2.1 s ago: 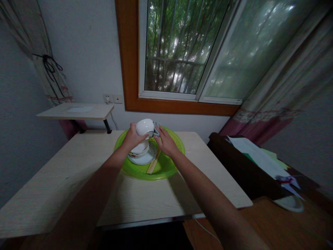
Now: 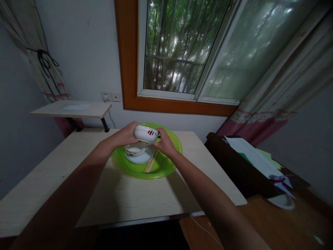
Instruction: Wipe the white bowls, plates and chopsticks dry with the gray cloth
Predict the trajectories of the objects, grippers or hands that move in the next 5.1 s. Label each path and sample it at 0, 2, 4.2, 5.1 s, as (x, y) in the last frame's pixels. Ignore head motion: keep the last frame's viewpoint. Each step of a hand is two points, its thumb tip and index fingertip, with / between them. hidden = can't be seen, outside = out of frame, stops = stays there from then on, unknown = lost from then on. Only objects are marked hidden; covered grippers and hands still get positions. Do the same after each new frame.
white bowl with red pattern: (146, 134) (133, 137) (141, 142) (140, 143)
white bowl with red pattern: (135, 149) (133, 143) (142, 146) (141, 152)
white plate: (140, 156) (141, 153) (151, 144) (165, 130)
gray cloth: (157, 138) (155, 154) (163, 148) (177, 141)
left hand: (140, 142)/(140, 130) (134, 155)/(149, 140) (140, 149)/(140, 140) (138, 156)/(143, 151)
right hand: (148, 144)/(153, 132) (150, 149)/(152, 145) (155, 138)/(157, 134) (179, 129)/(179, 128)

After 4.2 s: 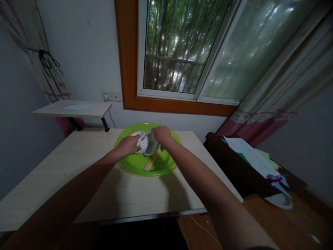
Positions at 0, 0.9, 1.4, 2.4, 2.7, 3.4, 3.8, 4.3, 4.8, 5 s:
white bowl with red pattern: (140, 141) (139, 143) (137, 147) stops
white bowl with red pattern: (142, 145) (140, 151) stops
white plate: (150, 143) (164, 130) (158, 128) (144, 135) (143, 135) (143, 135) (146, 138) (142, 134) (143, 133) (145, 135)
gray cloth: (162, 147) (176, 140) (170, 139) (160, 123) (142, 135) (146, 138) (140, 136) (148, 132) (138, 134) (138, 134)
left hand: (139, 148)/(139, 140) (138, 155)/(142, 150) (136, 129)/(137, 131) (132, 129)/(135, 132) stops
right hand: (154, 138)/(156, 134) (178, 128)/(178, 127) (173, 129)/(171, 128) (163, 125)/(160, 117) (148, 142)/(142, 128) (146, 146)/(142, 135) (137, 146)/(133, 139) (146, 135)/(146, 133) (142, 142)/(136, 142) (139, 142)/(132, 138)

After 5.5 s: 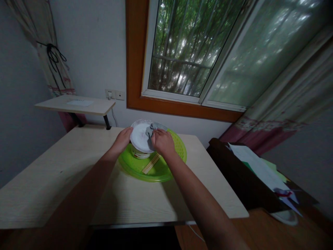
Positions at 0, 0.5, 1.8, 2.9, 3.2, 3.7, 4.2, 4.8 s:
gray cloth: (153, 131) (142, 144) (148, 136) (142, 136) (149, 129) (143, 142) (139, 141) (147, 136)
right hand: (153, 135)/(153, 134) (145, 145)/(142, 146) (149, 139)/(151, 141) (140, 148)/(136, 141) (145, 138)/(147, 130) (143, 145)/(146, 148) (140, 146)/(138, 141) (150, 137)/(154, 136)

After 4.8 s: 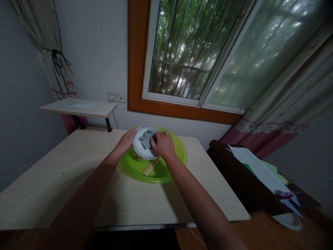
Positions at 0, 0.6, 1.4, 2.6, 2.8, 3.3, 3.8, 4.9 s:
gray cloth: (148, 138) (142, 141) (144, 142) (142, 145) (139, 141) (149, 134) (150, 144) (146, 137)
right hand: (151, 139)/(155, 138) (144, 148)/(140, 142) (146, 146)/(141, 140) (144, 148)/(140, 147) (142, 150)/(136, 144) (152, 139)/(150, 135) (155, 144)/(154, 140) (150, 140)/(147, 135)

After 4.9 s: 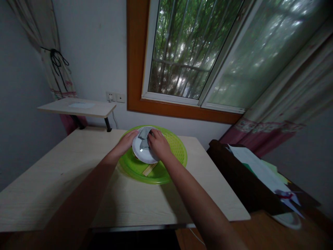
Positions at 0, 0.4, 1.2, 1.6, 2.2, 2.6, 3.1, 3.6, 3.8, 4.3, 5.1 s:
white plate: (148, 145) (146, 140) (147, 141) (147, 144) (145, 138) (148, 141) (149, 144) (148, 144) (145, 140) (147, 141) (147, 143)
gray cloth: (145, 137) (153, 141) (139, 144) (147, 138) (148, 148) (142, 149) (143, 140) (153, 141) (151, 145) (143, 152) (153, 149)
left hand: (138, 131)/(142, 131) (134, 129)/(138, 129) (136, 130)/(139, 131) (137, 131)/(142, 131) (132, 128)/(136, 129) (136, 130)/(139, 132) (138, 131)/(142, 131) (137, 130)/(141, 131) (133, 129)/(137, 129) (134, 130)/(138, 131) (136, 130)/(140, 131)
right hand: (149, 140)/(146, 135) (158, 139)/(155, 139) (143, 150)/(135, 146) (150, 141)/(147, 136) (152, 146)/(150, 147) (141, 150)/(140, 149) (142, 149)/(136, 141) (156, 140)/(154, 137) (155, 143)/(154, 141) (142, 151)/(134, 151) (156, 142)/(155, 141)

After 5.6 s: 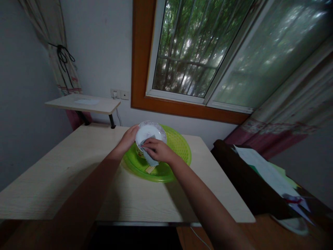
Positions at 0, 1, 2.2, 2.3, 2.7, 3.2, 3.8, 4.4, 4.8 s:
white plate: (151, 138) (151, 140) (153, 146) (153, 146) (148, 136) (149, 134) (153, 146) (147, 134) (152, 139)
gray cloth: (149, 151) (159, 140) (148, 137) (151, 135) (157, 138) (147, 147) (152, 134) (152, 143) (144, 141)
left hand: (139, 127)/(142, 126) (141, 127)/(144, 127) (144, 130)/(148, 130) (144, 130)/(148, 129) (136, 125)/(140, 124) (135, 125)/(138, 125) (143, 130)/(147, 130) (134, 124)/(137, 124) (139, 127)/(142, 127)
right hand: (147, 149)/(141, 148) (162, 138)/(159, 136) (149, 141)/(145, 135) (153, 138)/(149, 132) (160, 138)/(158, 136) (149, 148)/(144, 143) (154, 137)/(150, 133) (154, 146)/(153, 144) (145, 147)/(139, 145)

